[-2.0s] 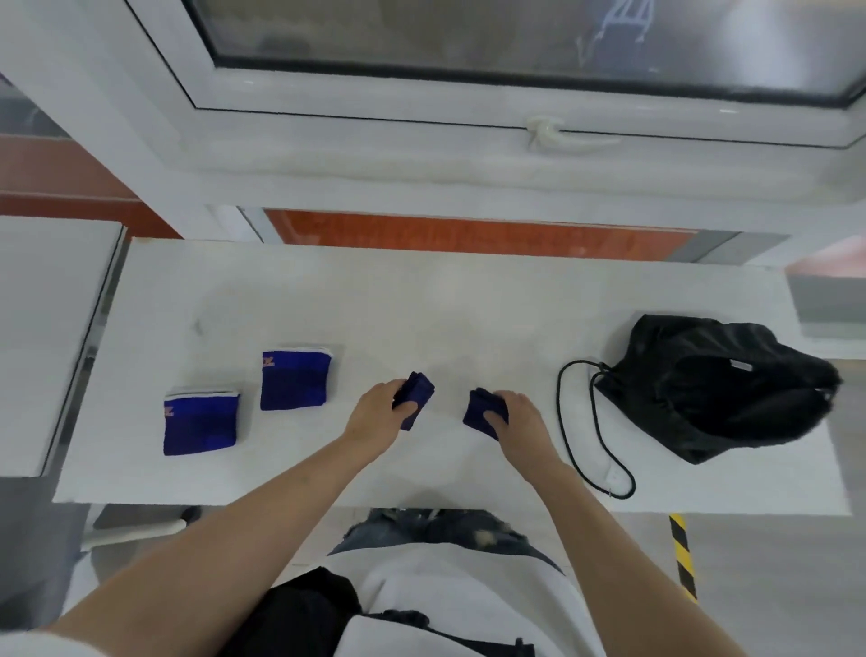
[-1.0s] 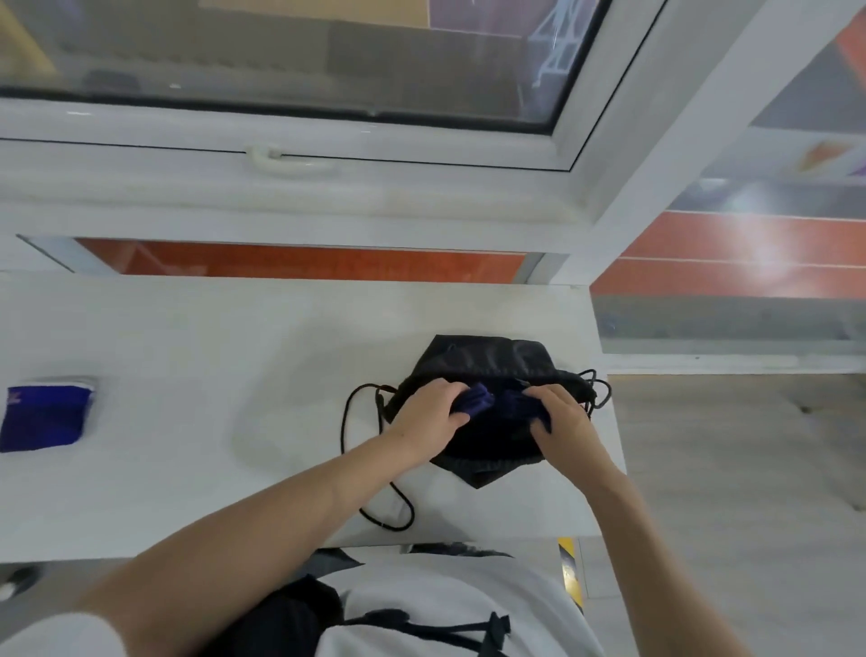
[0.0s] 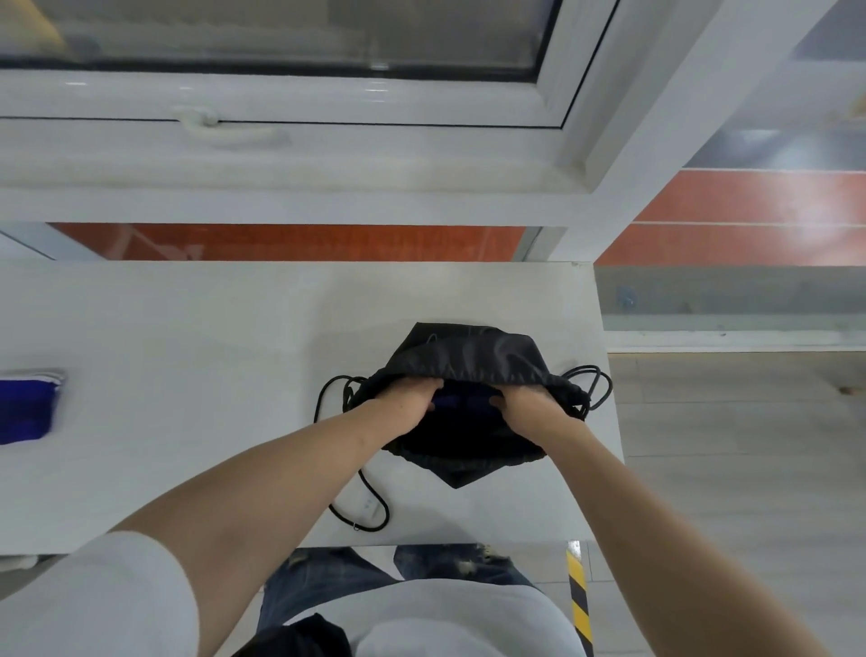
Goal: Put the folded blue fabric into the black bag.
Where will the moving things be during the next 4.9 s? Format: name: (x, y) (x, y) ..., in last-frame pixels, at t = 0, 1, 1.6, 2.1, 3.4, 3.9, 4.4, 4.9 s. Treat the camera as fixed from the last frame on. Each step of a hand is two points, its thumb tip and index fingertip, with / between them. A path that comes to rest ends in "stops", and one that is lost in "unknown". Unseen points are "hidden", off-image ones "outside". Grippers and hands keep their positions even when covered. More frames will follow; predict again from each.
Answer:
folded blue fabric with white edge: outside outside outside outside outside outside (6, 479) (212, 554)
folded blue fabric with white edge: (24, 408) (24, 408) (24, 408) (24, 408) (4, 430) outside (62, 521) (275, 624)
left hand: (437, 402)/(428, 404) (293, 450)/(297, 421) outside outside outside outside outside (183, 553)/(200, 518)
right hand: (492, 393)/(488, 380) (365, 437)/(366, 416) (1, 532)/(15, 502) outside outside/(22, 405) outside (60, 536)/(66, 523) (287, 630)/(282, 618)

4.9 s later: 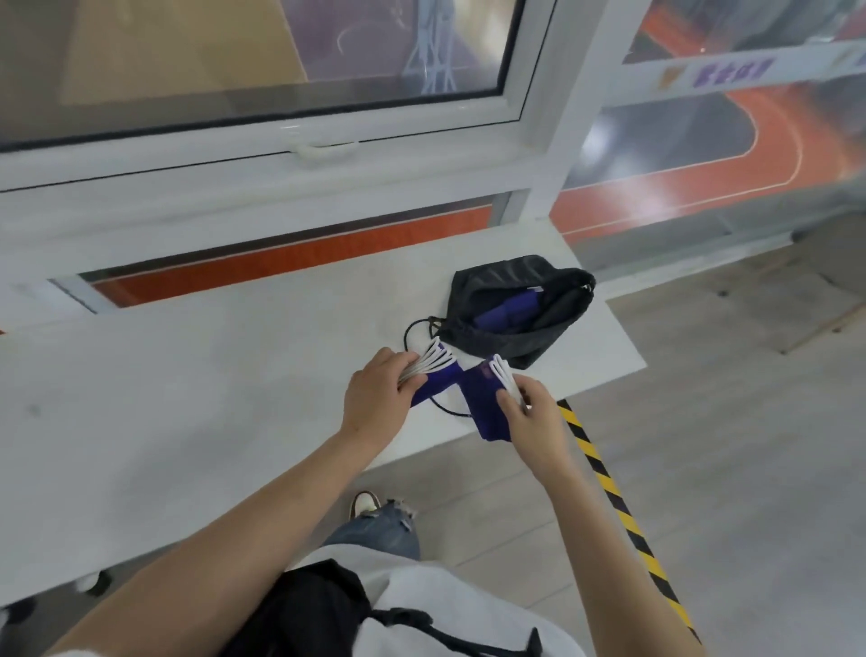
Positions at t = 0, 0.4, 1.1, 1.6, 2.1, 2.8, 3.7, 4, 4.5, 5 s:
folded blue fabric with white edge: (434, 373) (515, 302) (510, 261) (510, 259) (505, 260) (509, 271) (496, 292) (488, 298) (502, 282) (511, 282)
folded blue fabric with white edge: (490, 397) (569, 325) (560, 266) (556, 263) (545, 263) hidden (594, 208) stops
left hand: (419, 373)/(415, 359) (497, 304)/(489, 290) (494, 266)/(486, 254) (495, 272)/(488, 262) (489, 272)/(479, 265) (481, 278)/(462, 268) (481, 270)/(479, 279) (475, 266)/(474, 276) (471, 270)/(470, 287) (482, 277)/(483, 294)
right hand: (502, 390)/(495, 386) (577, 327)/(571, 320) (563, 277)/(548, 269) (549, 277)/(534, 273) (530, 275)/(509, 274) (516, 262)/(507, 259) (504, 286)/(494, 283) (512, 294)/(503, 294) (524, 283)/(515, 281) (570, 260)/(582, 266)

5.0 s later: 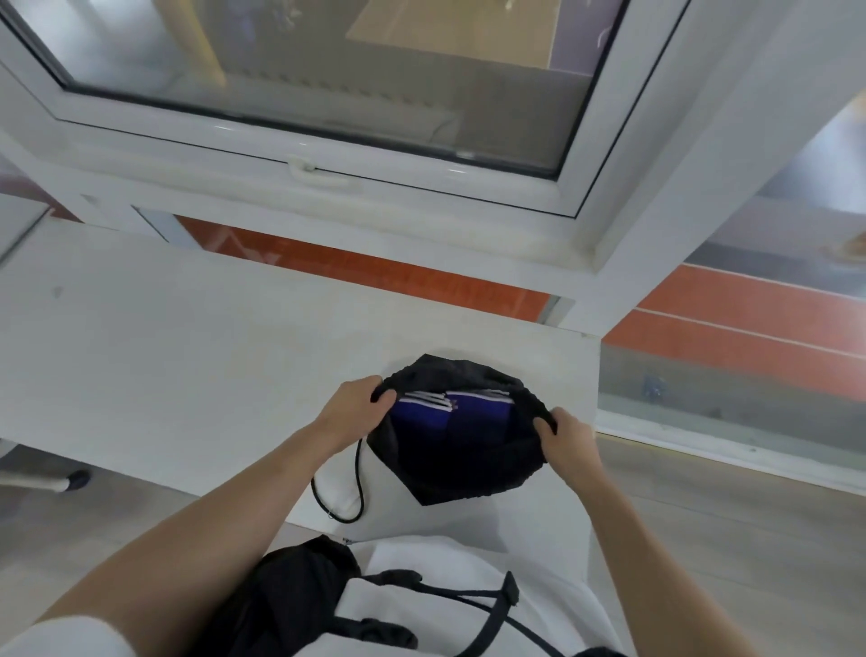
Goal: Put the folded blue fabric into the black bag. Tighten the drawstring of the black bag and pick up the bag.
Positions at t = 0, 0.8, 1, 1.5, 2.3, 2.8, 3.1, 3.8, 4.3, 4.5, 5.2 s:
black drawstring bag: (457, 429) (447, 398) (439, 404) (440, 400) (438, 397) (436, 398) (436, 398) (439, 403) (434, 396) (429, 398) (424, 416)
left hand: (391, 389)/(379, 408) (307, 296)/(323, 315) (332, 315)/(330, 355) (356, 337)/(359, 360) (348, 334)/(357, 354) (329, 332)/(345, 348) (357, 353)/(368, 373) (286, 329)/(288, 346) (347, 375)/(336, 400) (348, 391)/(335, 415) (315, 414)/(322, 427)
right hand: (542, 420)/(550, 438) (609, 341)/(594, 370) (575, 355)/(584, 403) (552, 362)/(556, 393) (535, 353)/(534, 378) (551, 375)/(543, 398) (524, 371)/(525, 394) (594, 377)/(589, 399) (491, 355)/(497, 338) (417, 343)/(427, 308) (403, 383)/(417, 348)

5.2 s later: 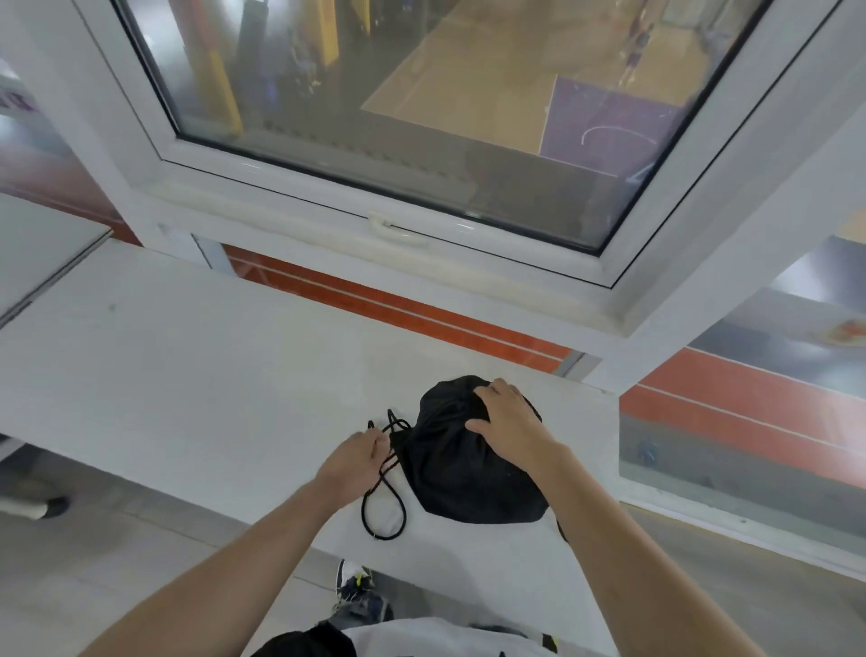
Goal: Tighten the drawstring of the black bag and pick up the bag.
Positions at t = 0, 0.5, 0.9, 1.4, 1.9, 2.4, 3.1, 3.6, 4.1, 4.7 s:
black drawstring bag: (470, 454) (432, 491) outside hidden hidden hidden hidden hidden hidden hidden
left hand: (381, 442)/(385, 455) (285, 480)/(272, 453) outside unknown
right hand: (469, 417)/(478, 388) (394, 435)/(396, 402) outside unknown

